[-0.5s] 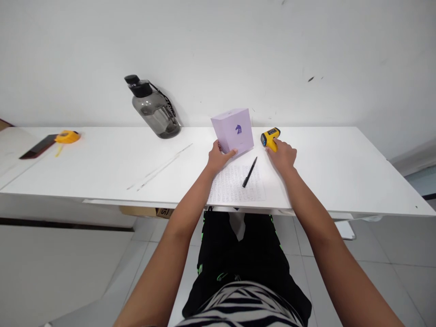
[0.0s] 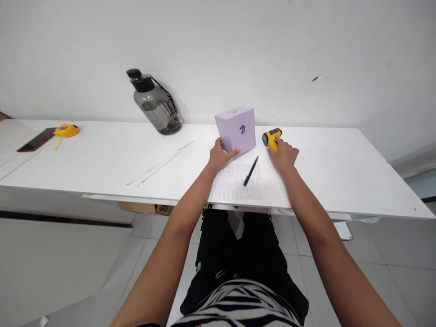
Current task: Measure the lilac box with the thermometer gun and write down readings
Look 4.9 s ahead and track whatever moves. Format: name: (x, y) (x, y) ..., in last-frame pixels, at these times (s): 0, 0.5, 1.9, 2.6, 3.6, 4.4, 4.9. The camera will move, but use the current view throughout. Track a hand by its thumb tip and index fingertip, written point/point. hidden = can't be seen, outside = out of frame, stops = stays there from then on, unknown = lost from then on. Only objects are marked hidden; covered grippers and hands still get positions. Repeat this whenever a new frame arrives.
black pen: (251, 171) (251, 171) (240, 158) (289, 176) (279, 171) (278, 167) (279, 167)
left hand: (239, 150)/(225, 138) (240, 156)/(228, 140) (231, 148)/(217, 132) (232, 145)/(222, 134) unknown
right hand: (269, 148)/(274, 140) (269, 147)/(273, 140) (256, 150)/(250, 150) (261, 159)/(265, 169) (253, 170)/(268, 179) (254, 171)/(267, 180) (256, 168)/(269, 177)

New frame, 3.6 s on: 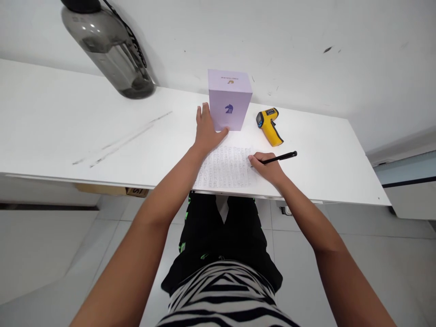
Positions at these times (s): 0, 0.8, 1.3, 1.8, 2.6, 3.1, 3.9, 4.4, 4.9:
black pen: (275, 159) (275, 155) (276, 154) (279, 156) (280, 165) (242, 163) (234, 162) stops
right hand: (245, 156)/(260, 166) (246, 156)/(258, 167) (248, 153)/(261, 164) (248, 153)/(263, 165) (252, 148)/(258, 162) (251, 153)/(247, 143) (255, 150)/(249, 147) (263, 132)/(265, 124) (261, 133)/(268, 125)

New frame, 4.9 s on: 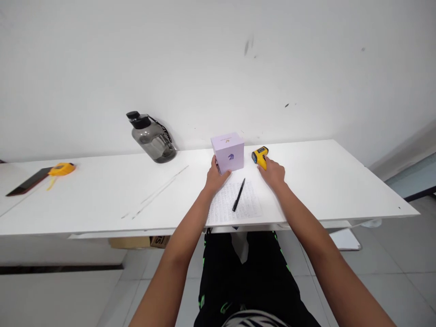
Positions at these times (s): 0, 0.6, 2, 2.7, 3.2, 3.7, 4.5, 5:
yellow thermometer gun: (260, 157) (273, 155) (243, 167) (237, 167) (235, 168) (238, 171) stops
left hand: (231, 171)/(215, 154) (228, 164)/(211, 154) (234, 166)/(222, 161) (234, 165)/(220, 156) (234, 164)/(218, 153) stops
right hand: (260, 166)/(264, 157) (261, 158)/(266, 156) (236, 176)/(244, 174) (241, 176)/(245, 174) (242, 178)/(245, 170) (241, 180)/(245, 173) stops

